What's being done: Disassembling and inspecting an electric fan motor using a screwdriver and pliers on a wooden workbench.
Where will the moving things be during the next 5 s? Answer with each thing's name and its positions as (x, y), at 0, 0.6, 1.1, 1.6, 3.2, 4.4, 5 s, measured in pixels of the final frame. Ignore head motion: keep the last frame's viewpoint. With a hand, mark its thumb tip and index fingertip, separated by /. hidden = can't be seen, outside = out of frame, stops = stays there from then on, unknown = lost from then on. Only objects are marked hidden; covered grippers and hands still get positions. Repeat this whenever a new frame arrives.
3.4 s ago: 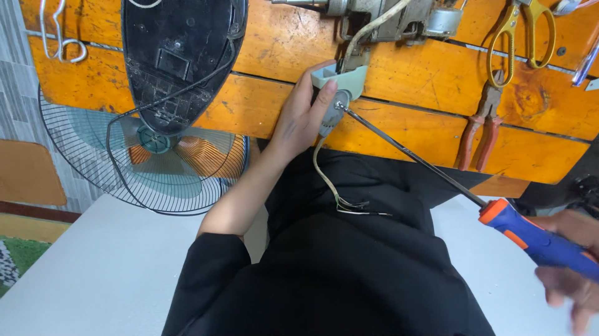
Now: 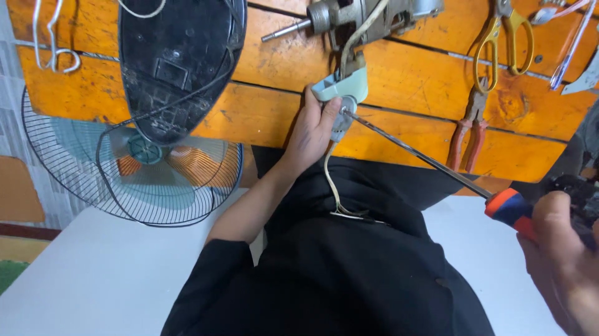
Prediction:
long screwdriver with blue and orange handle: (496, 201) (504, 191) (513, 180) (482, 184) (505, 175) outside (479, 146)
red-handled pliers: (473, 126) (473, 126) (473, 126) (473, 126) (473, 126) (473, 126) (459, 132)
fan motor with pale green neck bracket and cord: (354, 50) (367, 44) (363, 46) (365, 48) (364, 38) (374, 38) (364, 40)
left hand: (337, 96)/(331, 91) (347, 94)/(331, 73) (342, 97)/(362, 102) (346, 100)/(357, 101) (347, 97)/(355, 97) (353, 116)/(332, 92) (361, 131)/(333, 93)

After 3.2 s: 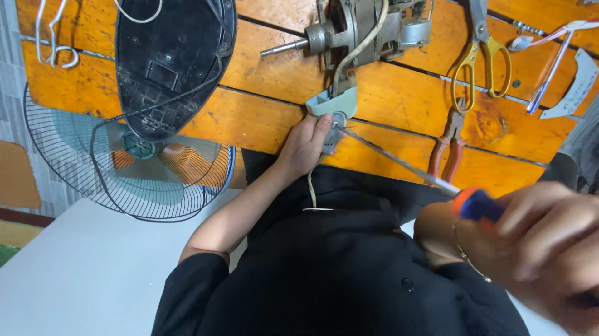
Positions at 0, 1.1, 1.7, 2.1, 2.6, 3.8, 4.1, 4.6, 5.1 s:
long screwdriver with blue and orange handle: (464, 200) (581, 207) (458, 169) (424, 178) (346, 221) (351, 183) (349, 182) (346, 183) (339, 188)
red-handled pliers: (451, 142) (451, 142) (440, 155) (402, 170) (303, 174) (300, 154) (293, 155) (299, 157) (293, 157)
fan motor with pale green neck bracket and cord: (346, 63) (355, 65) (345, 66) (338, 75) (341, 70) (341, 70) (338, 64) (348, 58) (349, 64)
left hand: (331, 116)/(340, 115) (337, 134)/(318, 109) (343, 148)/(319, 110) (346, 161)/(318, 110) (314, 184)/(324, 152) (292, 170)/(291, 154) (288, 169)/(288, 156) (300, 184)/(303, 161) (289, 188)/(301, 158)
right hand: (594, 300)/(554, 274) (542, 183)/(554, 179) (433, 167)/(452, 164) (403, 180)/(412, 176) (319, 227)/(309, 182) (333, 186)/(333, 127) (332, 185)/(331, 127) (334, 188)/(331, 130) (334, 198)/(328, 138)

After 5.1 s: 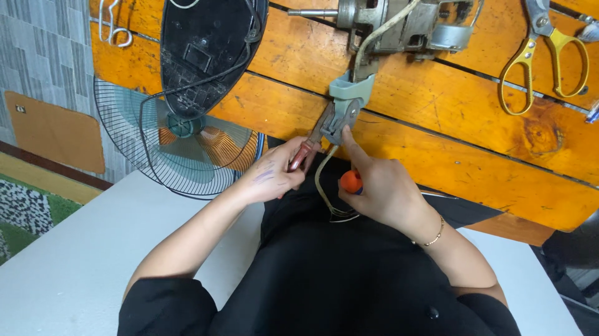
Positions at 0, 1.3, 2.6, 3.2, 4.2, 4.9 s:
long screwdriver with blue and orange handle: (351, 184) (395, 176) (379, 210) (375, 254) (372, 179) (400, 145)
red-handled pliers: (309, 147) (322, 155) (336, 168) (346, 206) (321, 149) (345, 160)
left hand: (300, 177)/(317, 149) (314, 188)/(327, 143) (308, 178)/(326, 208) (315, 215)/(298, 240) (319, 181)/(329, 163) (353, 199)/(347, 166)
right hand: (344, 193)/(346, 132) (359, 139)/(365, 132) (348, 221)/(358, 207) (343, 253)/(361, 250) (350, 181)/(357, 119) (371, 139)/(375, 121)

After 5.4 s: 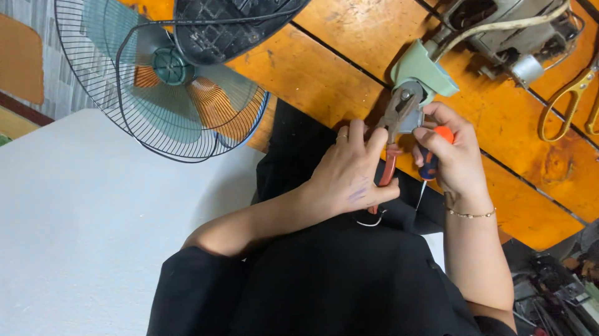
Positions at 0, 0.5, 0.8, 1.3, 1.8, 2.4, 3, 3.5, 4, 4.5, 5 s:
long screwdriver with blue and orange handle: (428, 173) (428, 173) (429, 173) (431, 172) (450, 174) (446, 142) (428, 151) (424, 153) (420, 152) (424, 154) (469, 165)
red-handled pliers: (390, 147) (385, 146) (383, 144) (374, 141) (379, 142) (367, 127) (371, 145) (376, 151) (375, 151) (368, 146) (366, 151)
fan motor with pale green neck bracket and cord: (447, 41) (448, 42) (448, 39) (445, 40) (456, 40) (458, 35) (451, 46) (446, 49) (442, 48) (446, 45) (439, 48)
left hand: (394, 181)/(376, 145) (387, 179)/(375, 100) (381, 176)/(373, 112) (371, 161)/(367, 115) (372, 157)/(375, 115) (381, 146)/(381, 92) (395, 148)/(383, 133) (394, 172)/(381, 123) (386, 158)/(375, 124) (379, 159)/(371, 118) (371, 164)/(378, 149)
right hand: (417, 133)/(417, 118) (416, 135)/(415, 116) (415, 133)/(417, 114) (416, 134)/(416, 117) (422, 134)/(417, 129) (412, 136)/(416, 122) (400, 141)/(414, 121) (395, 143)/(413, 131) (395, 143)/(412, 138) (392, 147)/(411, 129) unknown

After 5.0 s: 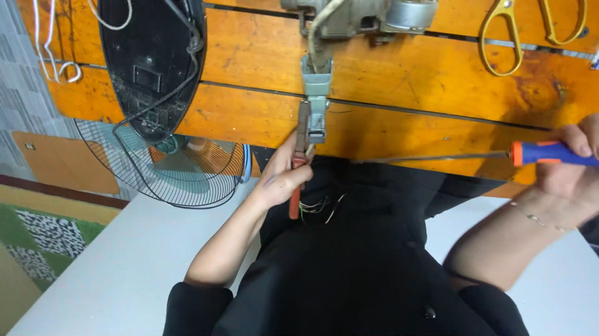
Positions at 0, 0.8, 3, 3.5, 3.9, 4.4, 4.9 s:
long screwdriver with blue and orange handle: (415, 134) (509, 120) hidden hidden hidden (517, 127) (502, 124)
left hand: (309, 170)/(309, 155) (301, 175)/(302, 160) (305, 178)/(310, 161) (313, 175)/(316, 141) (314, 167)/(313, 153) (307, 171)/(316, 141) (304, 174)/(318, 134)

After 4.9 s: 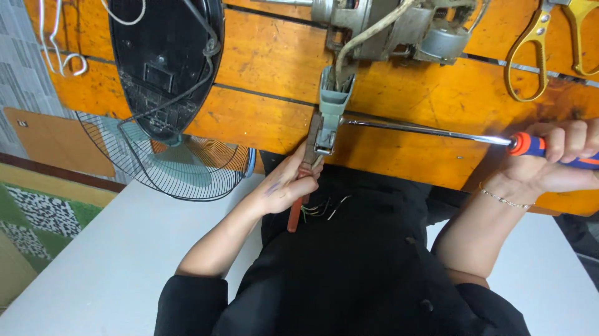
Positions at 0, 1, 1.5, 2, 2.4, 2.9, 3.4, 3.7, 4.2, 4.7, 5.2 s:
long screwdriver with blue and orange handle: (518, 144) (534, 168) (525, 162) (517, 156) (511, 151) (519, 149) (511, 157) (503, 164) (505, 164) (503, 168) (511, 163)
red-handled pliers: (305, 170) (300, 169) (297, 160) (298, 159) (292, 157) (290, 157) (286, 156) (286, 155) (286, 156) (290, 157) (292, 159)
fan motor with pale green neck bracket and cord: (344, 58) (338, 57) (346, 45) (347, 42) (342, 42) stops
left hand: (314, 183)/(331, 142) (307, 182)/(312, 169) (314, 175)/(322, 167) (307, 177)/(313, 162) (303, 175)/(308, 160) (299, 174)/(307, 159) (295, 172)/(302, 158) (294, 173)/(303, 157) (295, 173)/(304, 157) (297, 172)/(306, 157) (300, 174)/(306, 160)
right hand: outside/(587, 157) (587, 200)/(592, 186) unknown

